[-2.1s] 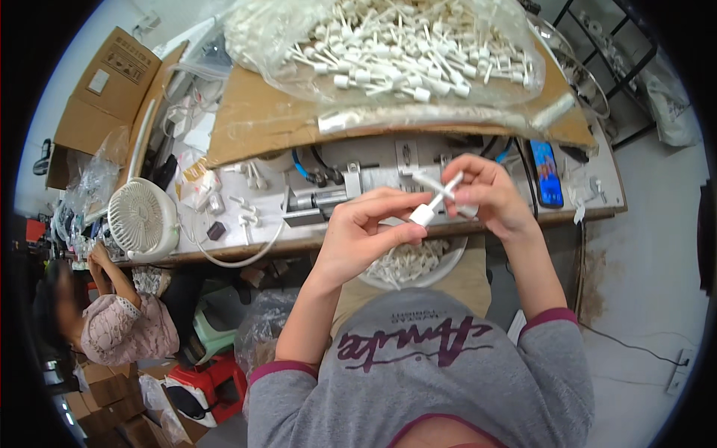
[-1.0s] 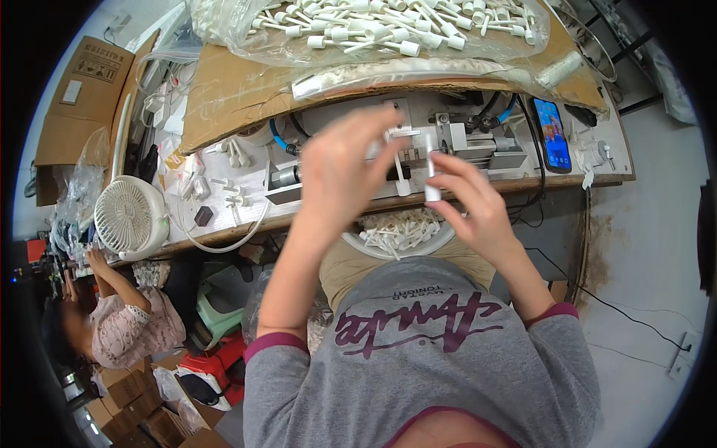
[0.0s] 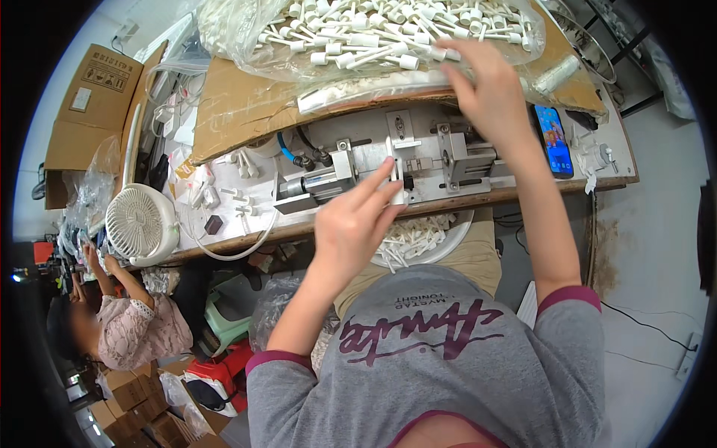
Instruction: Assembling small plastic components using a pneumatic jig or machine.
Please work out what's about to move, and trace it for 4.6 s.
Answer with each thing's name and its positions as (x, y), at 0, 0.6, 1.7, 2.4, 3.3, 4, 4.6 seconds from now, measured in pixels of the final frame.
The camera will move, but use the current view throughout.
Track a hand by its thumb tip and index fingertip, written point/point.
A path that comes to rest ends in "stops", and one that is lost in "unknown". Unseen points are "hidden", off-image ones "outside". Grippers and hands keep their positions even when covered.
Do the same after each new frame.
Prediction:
white plastic stem with cap: (441, 52) (433, 88) (402, 187) hidden hidden hidden hidden
white plastic stem with cap: hidden hidden (383, 139) (399, 166) hidden hidden hidden
white plastic stem with cap: hidden hidden hidden (421, 104) (405, 184) (400, 187) hidden
white plastic stem with cap: hidden hidden hidden hidden (355, 90) (391, 193) (401, 173)
left hand: (395, 204)/(394, 183) (407, 208)/(405, 189) (392, 185)/(395, 159) (408, 209)/(406, 187) (368, 101)/(356, 76) (394, 220)/(393, 200) (406, 206)/(407, 188)
right hand: (442, 70)/(438, 55) (436, 116)/(434, 94) (408, 126)/(406, 106) (424, 133)/(422, 106) (416, 215)/(415, 204) (455, 84)/(456, 65) (446, 67)/(441, 53)

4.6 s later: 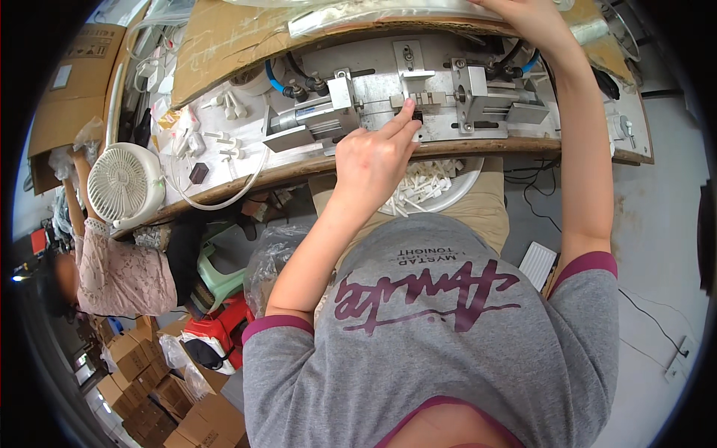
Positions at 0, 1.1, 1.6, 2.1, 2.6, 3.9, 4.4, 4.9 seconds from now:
white plastic stem with cap: hidden (351, 49) (404, 109) (407, 109) hidden hidden hidden hidden
white plastic stem with cap: hidden hidden hidden outside (388, 48) hidden hidden hidden
white plastic stem with cap: hidden hidden hidden hidden (424, 30) (435, 138) (407, 99) (402, 98)
white plastic stem with cap: hidden hidden hidden hidden (443, 48) (458, 141) (479, 129) (453, 143)
white plastic stem with cap: hidden hidden hidden outside (467, 46) hidden hidden (472, 90)
left hand: (412, 145)/(414, 125) (366, 63)/(354, 44) (410, 153)/(411, 134) (420, 140)/(416, 110) (410, 79)/(394, 46) (441, 156)/(433, 122) (414, 146)/(414, 128) (450, 169)/(446, 129)
right hand: outside (414, 110)/(414, 88) outside outside (432, 69)/(428, 65) (446, 128)/(433, 93) (467, 120)/(458, 90) (460, 125)/(450, 99)

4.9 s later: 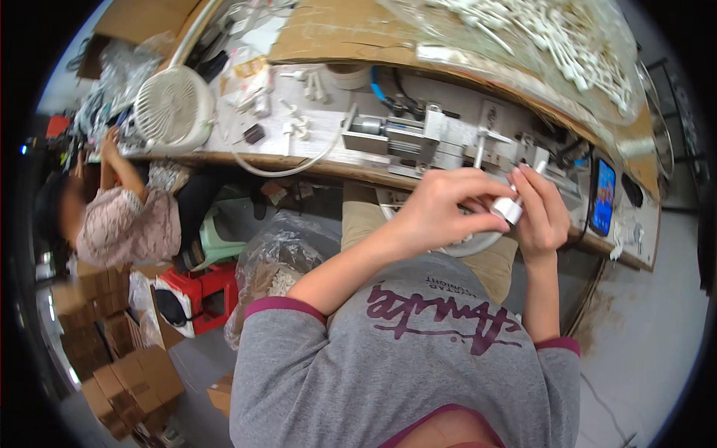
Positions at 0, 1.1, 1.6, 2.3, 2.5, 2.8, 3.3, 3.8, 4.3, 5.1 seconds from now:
white plastic stem with cap: (509, 206) (475, 174) hidden hidden hidden hidden hidden hidden hidden hidden
white plastic stem with cap: (537, 169) (512, 168) (475, 162) hidden hidden hidden hidden hidden hidden hidden
white plastic stem with cap: hidden hidden hidden (486, 172) (476, 161) (474, 160) (488, 175) hidden hidden hidden
white plastic stem with cap: hidden hidden hidden (475, 30) (511, 48) (638, 231) (624, 247) hidden hidden hidden
white plastic stem with cap: hidden hidden hidden hidden hidden hidden hidden (484, 35) (469, 138) (476, 156)
left hand: (499, 226)/(508, 193) (492, 165)/(492, 134) (475, 25)/(472, 20) (474, 198)/(484, 173) (459, 202)/(468, 185) (461, 192)/(468, 176) (478, 134)/(479, 101) (467, 37)/(465, 25) (467, 167)/(462, 144) (463, 192)/(472, 178)
right hand: (515, 192)/(519, 170) (504, 193)/(512, 176) (473, 195)/(475, 180) (486, 31)/(486, 23) (522, 66)/(527, 59) (637, 220)/(636, 221) (620, 242)/(629, 248) (511, 15)/(518, 7) (431, 15)/outside (537, 68)/(545, 59)

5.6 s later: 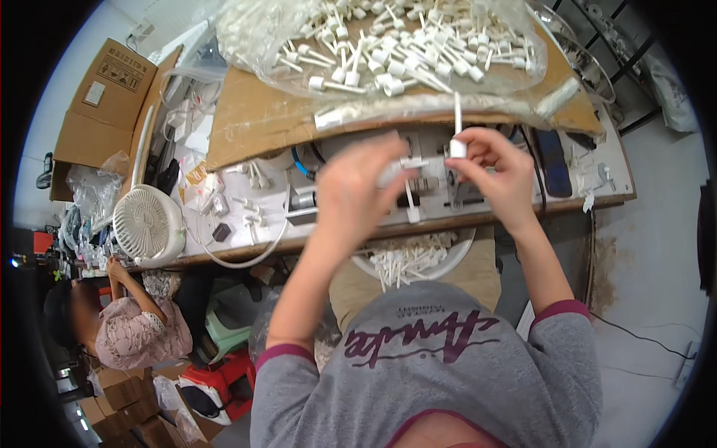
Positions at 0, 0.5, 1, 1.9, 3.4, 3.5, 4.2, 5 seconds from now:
white plastic stem with cap: (457, 132) (409, 192) (408, 204) hidden hidden hidden hidden hidden
white plastic stem with cap: hidden (404, 87) (392, 132) (408, 198) hidden hidden hidden hidden
white plastic stem with cap: hidden hidden hidden (427, 136) (408, 190) (407, 190) hidden hidden
white plastic stem with cap: hidden hidden hidden (449, 142) (465, 179) (451, 188) (408, 188) hidden
left hand: (410, 178)/(404, 152) (412, 95)/(411, 83) (395, 163)/(390, 135) (418, 209)/(412, 181) (411, 224)/(413, 207) (412, 224)/(413, 206) (391, 83)/(397, 74) (408, 228)/(403, 203)
right hand: (450, 163)/(455, 141) (419, 227)/(418, 219) (416, 174)/(418, 156) (436, 135)/(427, 118) (447, 206)/(457, 178) (446, 215)/(452, 193) (416, 223)/(417, 210) (395, 67)/(384, 41)

